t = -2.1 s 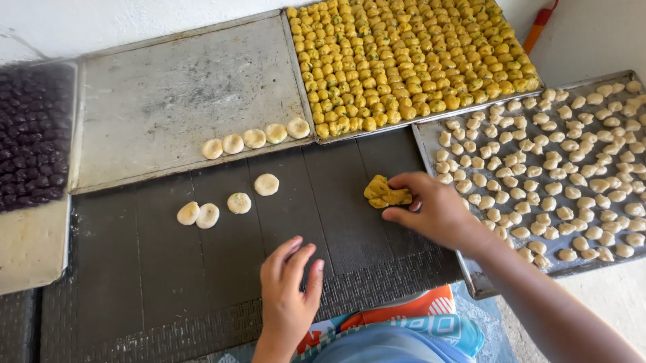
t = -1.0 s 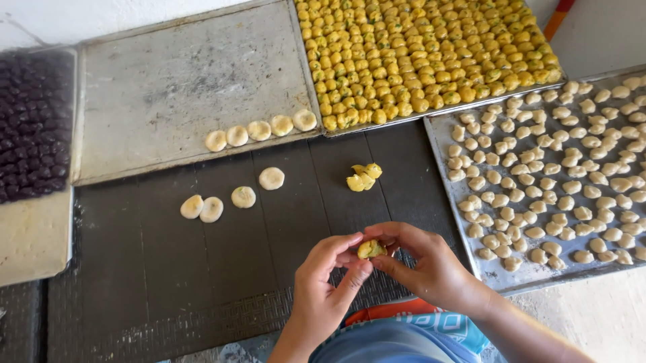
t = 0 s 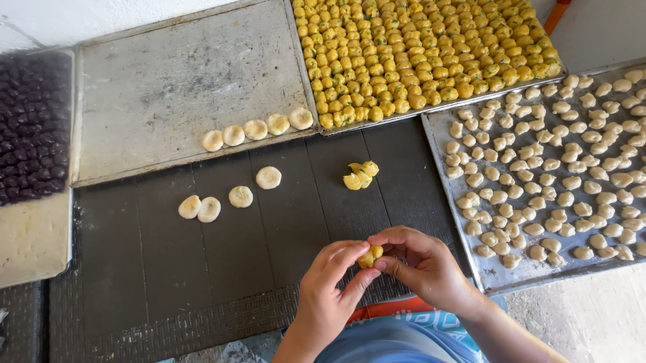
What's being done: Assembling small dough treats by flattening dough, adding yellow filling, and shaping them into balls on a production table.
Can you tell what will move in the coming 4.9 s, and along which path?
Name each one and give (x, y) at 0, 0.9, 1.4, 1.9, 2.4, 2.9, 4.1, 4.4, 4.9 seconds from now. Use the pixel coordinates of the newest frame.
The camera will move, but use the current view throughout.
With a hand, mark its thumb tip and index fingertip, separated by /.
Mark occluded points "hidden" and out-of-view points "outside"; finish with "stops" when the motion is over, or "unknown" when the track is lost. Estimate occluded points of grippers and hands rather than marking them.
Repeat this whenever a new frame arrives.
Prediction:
yellow filling piece: (370, 256) (370, 256) (374, 256) (386, 264) (426, 247) hidden (400, 209) stops
yellow filling piece: hidden hidden hidden hidden (325, 260) hidden (376, 206) stops
yellow filling piece: (352, 182) (352, 182) (352, 182) (352, 182) (352, 182) (352, 182) (352, 182) (361, 187) (352, 195)
left hand: (375, 270)/(366, 247) (365, 265)/(365, 248) (364, 264)/(364, 251) (372, 275)/(375, 265) (318, 254)/(339, 253) (384, 251)/(360, 265) (339, 182)/(338, 171) (363, 196)/(353, 188) (367, 205)/(352, 192)
right hand: (381, 262)/(370, 241) (377, 261)/(370, 247) (371, 265)/(364, 243) (376, 274)/(368, 266) (411, 256)/(401, 249) (435, 236)/(431, 272) (366, 177)/(346, 162) (367, 191)/(371, 175) (418, 184)/(414, 170)

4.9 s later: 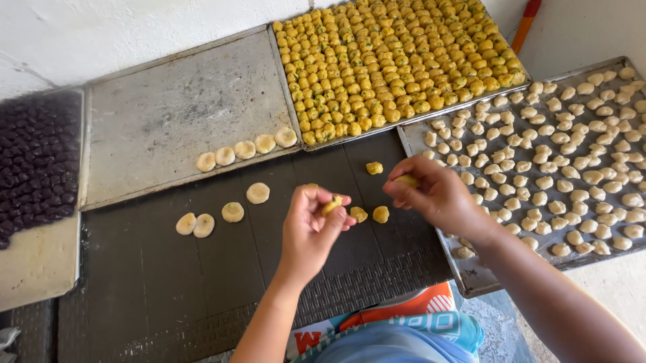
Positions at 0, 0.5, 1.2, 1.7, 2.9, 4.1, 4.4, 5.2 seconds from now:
yellow filling piece: (381, 215) (381, 215) (381, 215) (381, 215) (343, 257) hidden hidden hidden
yellow filling piece: (406, 182) (383, 190) stops
yellow filling piece: (331, 205) (333, 197) (335, 187) stops
white dough piece: hidden hidden (448, 163) (338, 247) (341, 251) (334, 260) (321, 261) (331, 263)
left hand: (344, 213)/(330, 202) (367, 192)/(355, 176) (306, 268)/(307, 258) (312, 264)/(318, 247) (340, 247)/(337, 254) (343, 273)/(330, 245) (324, 277)/(324, 262) (316, 271)/(310, 256)
right hand: (391, 192)/(388, 179) (374, 207)/(376, 189) (446, 166)/(453, 163) (335, 252)/(336, 242) (343, 261)/(344, 253) (339, 250)/(334, 252) (333, 258)/(320, 247) (333, 260)/(326, 235)

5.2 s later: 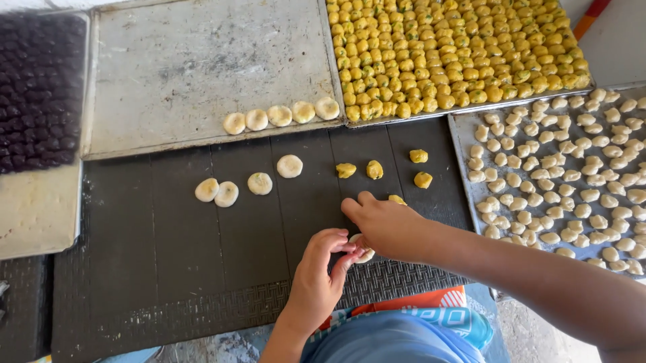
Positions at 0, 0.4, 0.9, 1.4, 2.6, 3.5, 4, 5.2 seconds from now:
yellow filling piece: (397, 200) (397, 200) (397, 200) (397, 200) (381, 227) (378, 243) (377, 252) hidden
white dough piece: (361, 249) (361, 244) (349, 235) (254, 204) stops
white dough piece: hidden hidden hidden (410, 226) (368, 240) (377, 246) (372, 246) (372, 247)
left hand: (350, 256)/(348, 240) (349, 243)/(349, 226) (348, 237)/(344, 222) (347, 243)/(352, 231) (363, 240)/(362, 228) (374, 262)/(375, 242) (371, 250)/(369, 242) (375, 256)/(363, 225)
right hand: (360, 245)/(356, 219) (354, 241)/(354, 227) (486, 186)/(472, 170) (419, 228)/(407, 221) (384, 235)/(381, 222) (387, 256)/(379, 239) (378, 263)/(365, 239) (373, 245)/(375, 228)

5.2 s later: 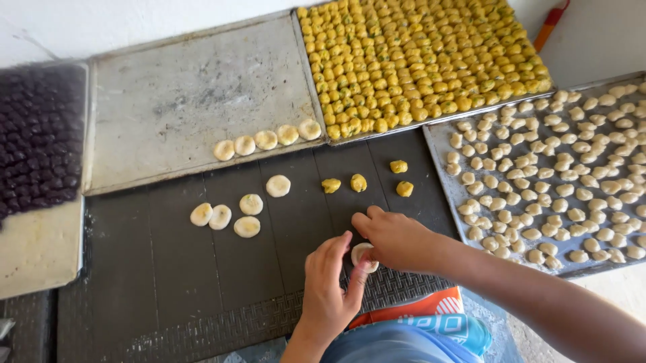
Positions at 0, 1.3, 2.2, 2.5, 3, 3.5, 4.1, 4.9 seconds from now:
yellow filling piece: (405, 189) (405, 189) hidden hidden (377, 253) hidden hidden hidden
white dough piece: (363, 257) (244, 240) stops
white dough piece: hidden (369, 246) (371, 241) (367, 252) (376, 253) (360, 251) (361, 258) (369, 252)
left hand: (364, 265)/(351, 237) (377, 276)/(366, 243) (360, 237)/(360, 242) (365, 258)/(366, 250) (370, 265)/(368, 239) (366, 260)/(360, 254) (368, 269)/(353, 242) (365, 255)/(356, 254)
right hand: (365, 256)/(365, 238) (375, 281)/(371, 242) (372, 258)/(372, 252) (374, 251)/(365, 238) (387, 255)/(375, 239) (372, 266)/(361, 248) (356, 256)/(355, 237) (366, 184)/(359, 169)

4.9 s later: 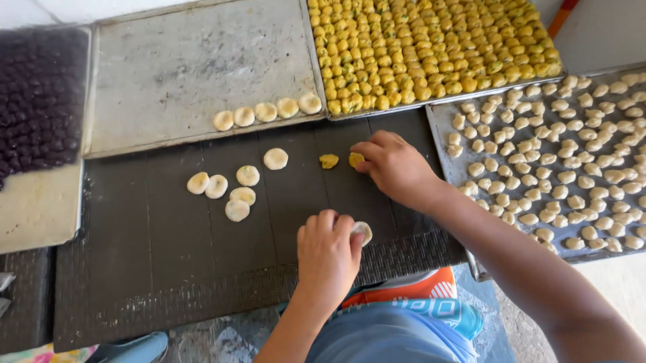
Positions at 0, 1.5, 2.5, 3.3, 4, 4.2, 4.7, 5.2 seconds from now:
yellow filling piece: (355, 159) (355, 159) (363, 214) (369, 237) hidden hidden hidden hidden
white dough piece: (361, 233) (255, 217) stops
left hand: (357, 235)/(348, 233) (377, 262)/(362, 218) (354, 226)/(353, 218) (357, 236)/(357, 224) (361, 247)/(360, 235) (356, 236)/(360, 235) (357, 247)/(336, 248) (350, 229)/(349, 220)
right hand: (361, 165)/(354, 149) (367, 196)/(360, 173) (371, 218)/(365, 209) (372, 252)/(360, 224) (365, 238)/(355, 226) (373, 232)/(357, 215) (351, 238)/(354, 209) (379, 201)/(363, 186)

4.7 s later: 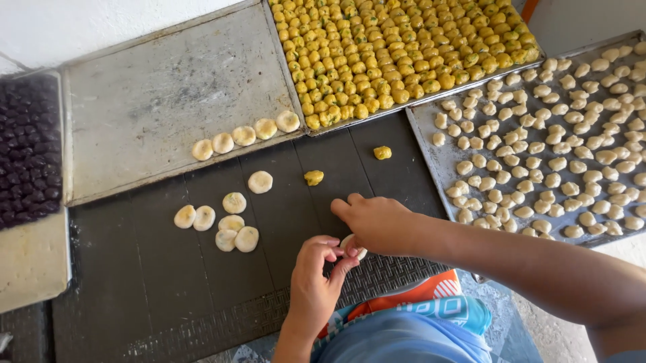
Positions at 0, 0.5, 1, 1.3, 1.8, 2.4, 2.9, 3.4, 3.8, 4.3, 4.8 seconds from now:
yellow filling piece: (383, 152) (383, 152) (383, 152) (383, 152) (383, 152) (383, 152) (362, 220) (346, 242) (355, 249) hidden hidden
white dough piece: (353, 247) (356, 252) (304, 252) (215, 266) stops
white dough piece: hidden hidden hidden (455, 180) (342, 233) (345, 239) (350, 239) (347, 238) (348, 249) (349, 242) (338, 244)
left hand: (353, 259)/(330, 264) (344, 243)/(342, 233) (298, 262)/(295, 256) (231, 272)/(226, 276) (321, 247)/(326, 229) (360, 276)/(349, 238) (339, 239)/(341, 239) (333, 242)/(339, 243) (339, 249)/(344, 239) (352, 253)/(344, 238) (349, 257)/(346, 247)
right hand: (346, 250)/(347, 219) (370, 210)/(353, 196) (448, 200)/(445, 187) (450, 186)/(447, 182) (344, 235)/(343, 230) (374, 177)/(358, 149) (362, 233)/(362, 217) (360, 242)/(345, 241) (351, 254)/(354, 246) (356, 242)/(350, 238) (353, 243)/(342, 236)

